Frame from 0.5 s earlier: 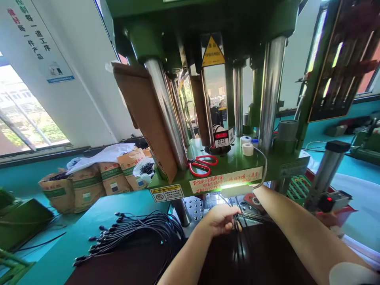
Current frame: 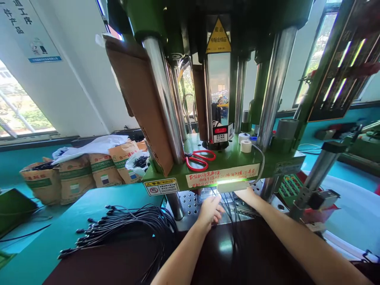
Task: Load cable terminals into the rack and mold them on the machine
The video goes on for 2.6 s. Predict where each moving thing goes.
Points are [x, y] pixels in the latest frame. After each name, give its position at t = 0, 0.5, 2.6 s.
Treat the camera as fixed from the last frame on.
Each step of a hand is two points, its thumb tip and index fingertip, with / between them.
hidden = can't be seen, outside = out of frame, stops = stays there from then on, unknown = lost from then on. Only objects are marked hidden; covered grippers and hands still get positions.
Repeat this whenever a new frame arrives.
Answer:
left hand: [220, 195]/[222, 202] [212, 195]/[211, 191] [228, 193]/[224, 185]

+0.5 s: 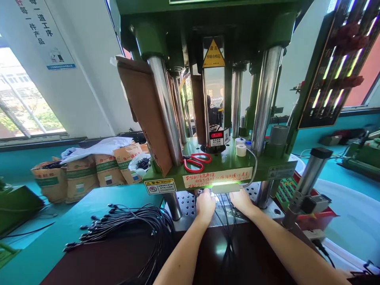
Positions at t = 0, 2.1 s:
left hand: [209, 197]/[209, 193] [224, 194]/[222, 188]

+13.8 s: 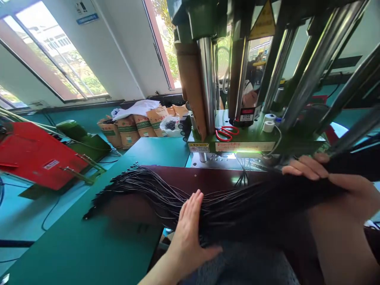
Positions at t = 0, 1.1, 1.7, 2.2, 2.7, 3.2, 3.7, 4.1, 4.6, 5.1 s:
large bundle of black cables: [229, 212] [235, 202] [225, 200] stops
small bunch of black cables with metal plugs: hidden hidden [232, 232] [246, 258] [247, 266] [278, 245] [292, 257] [298, 265] [301, 271] [281, 246]
left hand: [214, 248]/[202, 197] [201, 209]/[210, 197] [232, 226]/[231, 228] [214, 254]/[215, 255] [214, 277]/[207, 270] [273, 249]/[266, 257] [286, 251]/[279, 245] [281, 267]/[272, 279] [311, 280]/outside [294, 256]/[284, 258]
right hand: [325, 176]/[326, 164] [291, 206]/[284, 215] [283, 237]/[275, 257] [293, 233]/[277, 221] [296, 242]/[287, 248] [276, 229]/[263, 219] [294, 245]/[269, 226] [315, 245]/[291, 231] [351, 268]/[315, 232] [322, 251]/[304, 235]

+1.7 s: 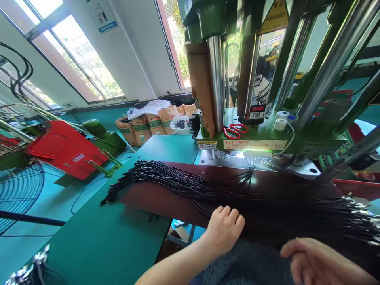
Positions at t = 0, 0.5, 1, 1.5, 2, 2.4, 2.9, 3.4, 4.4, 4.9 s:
large bundle of black cables: [232, 198] [232, 198] [232, 198] [232, 198] [232, 198] [232, 198] [232, 198] [232, 198] [221, 191] [223, 193]
small bunch of black cables with metal plugs: [237, 230] [252, 255] [252, 263] [286, 246] [301, 260] [307, 268] [311, 276] [290, 248] [255, 203] [258, 214]
left hand: [238, 224]/[237, 225] [219, 249]/[221, 249] [218, 270]/[212, 262] [280, 250]/[273, 257] [294, 253]/[287, 247] [288, 268]/[279, 280] outside [303, 259]/[293, 261] [253, 209]/[252, 203] [255, 222]/[254, 210]
right hand: [291, 239]/[282, 258] [303, 236]/[286, 223] [305, 244]/[296, 249] [284, 229]/[271, 219] [303, 247]/[276, 227] [327, 249]/[301, 233] [368, 277]/[328, 236] [336, 258]/[316, 240] [320, 220]/[316, 222] unknown

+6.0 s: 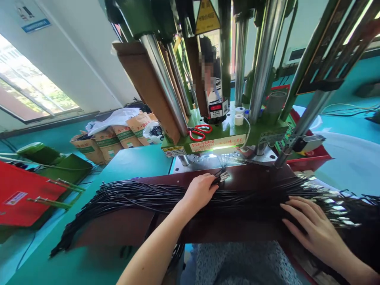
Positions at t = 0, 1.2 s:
small bunch of black cables with metal plugs: [217, 179] [198, 211]
left hand: [218, 185]/[216, 187] [210, 215]/[213, 215]
right hand: [286, 220]/[280, 205] [242, 203]/[235, 209]

